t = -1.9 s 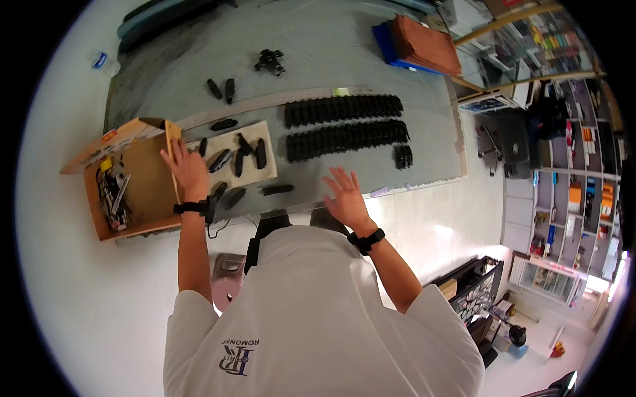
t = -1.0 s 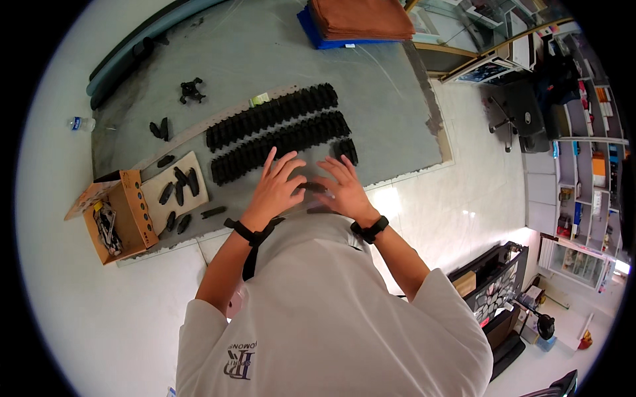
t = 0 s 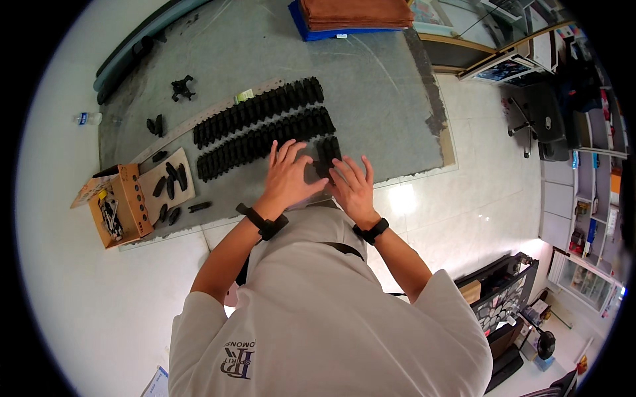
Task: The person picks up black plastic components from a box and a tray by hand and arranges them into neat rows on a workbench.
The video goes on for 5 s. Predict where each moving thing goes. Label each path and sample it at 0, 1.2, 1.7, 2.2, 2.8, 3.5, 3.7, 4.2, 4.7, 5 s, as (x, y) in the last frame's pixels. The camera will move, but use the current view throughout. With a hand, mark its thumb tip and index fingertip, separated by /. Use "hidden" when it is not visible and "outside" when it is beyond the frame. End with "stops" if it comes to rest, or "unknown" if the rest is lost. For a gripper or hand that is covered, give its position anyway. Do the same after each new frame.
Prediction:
black oblong plastic component: (320, 169) (312, 158) stops
left hand: (323, 177)/(308, 160) (310, 169)/(304, 148) (309, 173)/(305, 157) (310, 170)/(305, 154) (307, 169)/(303, 153) (258, 183)/(253, 162) (236, 187)/(229, 168) (193, 199)/(184, 183) (182, 200)/(176, 186) (195, 210)/(192, 199)
right hand: (332, 183)/(332, 169) (339, 170)/(347, 148) unknown

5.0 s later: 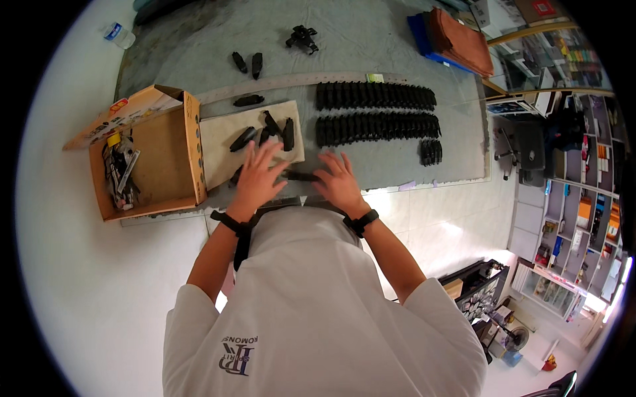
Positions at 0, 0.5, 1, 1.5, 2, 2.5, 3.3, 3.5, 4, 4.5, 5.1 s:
black oblong plastic component: (256, 181) (256, 181) (257, 179) (311, 180) (362, 170) (415, 156) (429, 158) (431, 156) (433, 155) (412, 157) (414, 153)
left hand: (281, 179)/(283, 164) (243, 188)/(234, 168) (257, 185)/(249, 179) (304, 183)/(301, 173) (345, 169)/(342, 158) (406, 165)/(401, 137) (422, 169)/(412, 141) (421, 165)/(416, 139) (422, 165)/(418, 139) (404, 168)/(403, 140) (406, 165)/(405, 138)
right hand: (316, 182)/(316, 171) (304, 184)/(303, 174) (311, 184)/(311, 172) (318, 185)/(315, 171) (360, 176)/(366, 164) (407, 157)/(417, 154) (424, 161)/(429, 156) (425, 158)/(431, 155) (427, 158)/(433, 153) (425, 169)/(434, 151) (422, 168)/(432, 146)

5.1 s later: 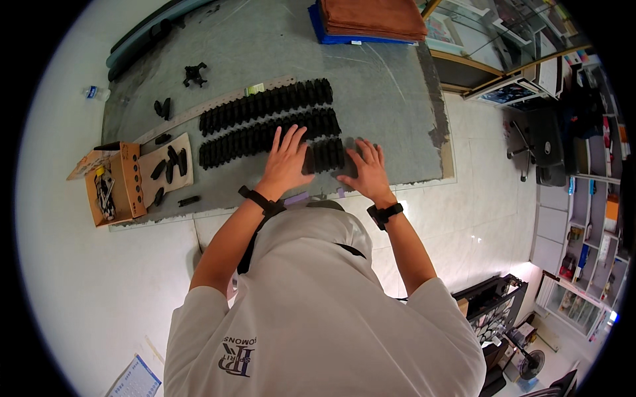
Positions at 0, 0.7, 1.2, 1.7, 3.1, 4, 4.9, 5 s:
left hand: (309, 174)/(304, 143) (311, 170)/(307, 140) (287, 175)/(281, 148) (246, 193)/(239, 173) (183, 215)/(171, 193) (172, 217)/(156, 198) (170, 200)/(165, 191) (167, 199)/(161, 193)
right hand: (341, 175)/(349, 147) (340, 175)/(347, 149) (334, 172)/(337, 154) (290, 179)/(285, 163) (184, 212)/(173, 200) (176, 215)/(163, 200) (177, 189)/(173, 186) (176, 191)/(172, 186)

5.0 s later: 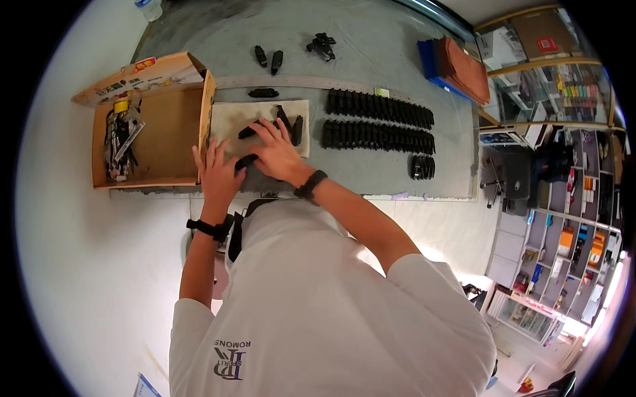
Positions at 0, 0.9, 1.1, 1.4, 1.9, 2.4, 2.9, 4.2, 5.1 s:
black oblong plastic component: (245, 162) (336, 165) (351, 167) (373, 175) (392, 179) (397, 177) (392, 179) (403, 163) (406, 164)
left hand: (242, 168)/(236, 159) (320, 163)/(323, 156) (335, 164)/(338, 157) (354, 181)/(359, 172) (378, 187)/(395, 163) (382, 184)/(400, 162) (373, 184)/(383, 161) (391, 172)/(391, 156) (363, 166)/(358, 152)
right hand: (261, 161)/(256, 155) (344, 173)/(348, 163) (356, 177)/(360, 167) (378, 176)/(380, 166) (395, 176)/(394, 168) (402, 174)/(397, 171) (393, 171)/(388, 164) (416, 181)/(423, 165) (400, 172)/(404, 167)

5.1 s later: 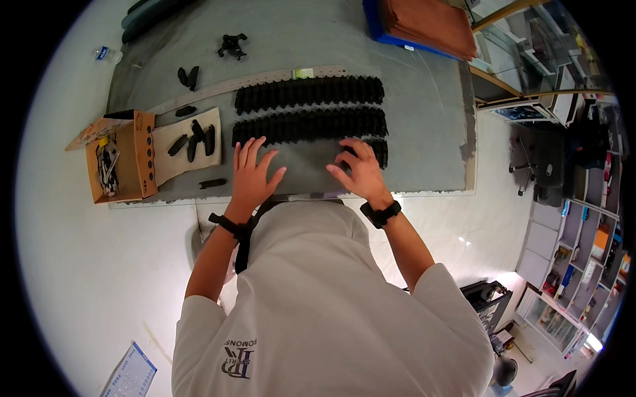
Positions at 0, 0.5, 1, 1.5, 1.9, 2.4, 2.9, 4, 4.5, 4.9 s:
left hand: (281, 165)/(274, 150) (240, 170)/(232, 156) (206, 172)/(199, 159) (196, 163)/(190, 151) (193, 159)/(187, 139) (202, 159)/(192, 131) (207, 155)/(197, 127) (203, 155)/(194, 128) (194, 127)/(183, 100) (196, 107)/(188, 81)
right hand: (329, 167)/(340, 160) (281, 165)/(293, 159) (239, 170)/(250, 162) (229, 165)/(240, 158) (223, 161)/(235, 153) (212, 149)/(222, 138) (201, 144)/(216, 129) (197, 144)/(211, 130) (192, 115)/(202, 101) (202, 94)/(200, 76)

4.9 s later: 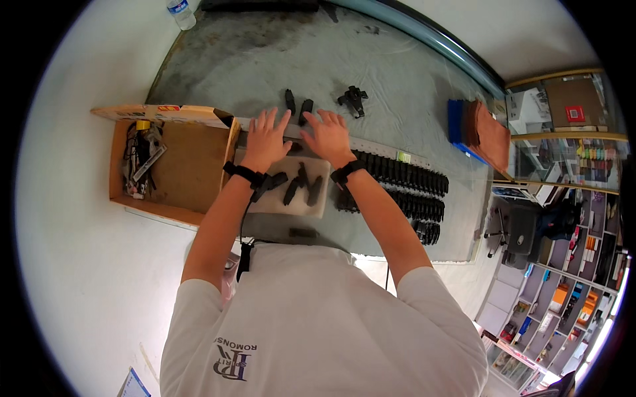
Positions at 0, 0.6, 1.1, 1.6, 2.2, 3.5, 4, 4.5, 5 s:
black oblong plastic component: (290, 101) (290, 101) (281, 108) (339, 210) (361, 232) (347, 235) (351, 232) (374, 230) (393, 228)
left hand: (286, 139)/(289, 108) (288, 120)/(293, 101) (282, 130)/(285, 110) (321, 223)/(338, 208) (337, 244)/(358, 233) (267, 204)/(273, 192) (265, 207)/(270, 197) (273, 211)/(279, 202) (348, 234)/(356, 228)
right hand: (303, 130)/(307, 111) (307, 135)/(304, 119) (340, 189)/(329, 174) (335, 212)/(354, 186) (347, 232)/(374, 214) (338, 242)/(357, 226) (346, 238)/(356, 237) (367, 237)/(374, 239) (392, 240)/(405, 239)

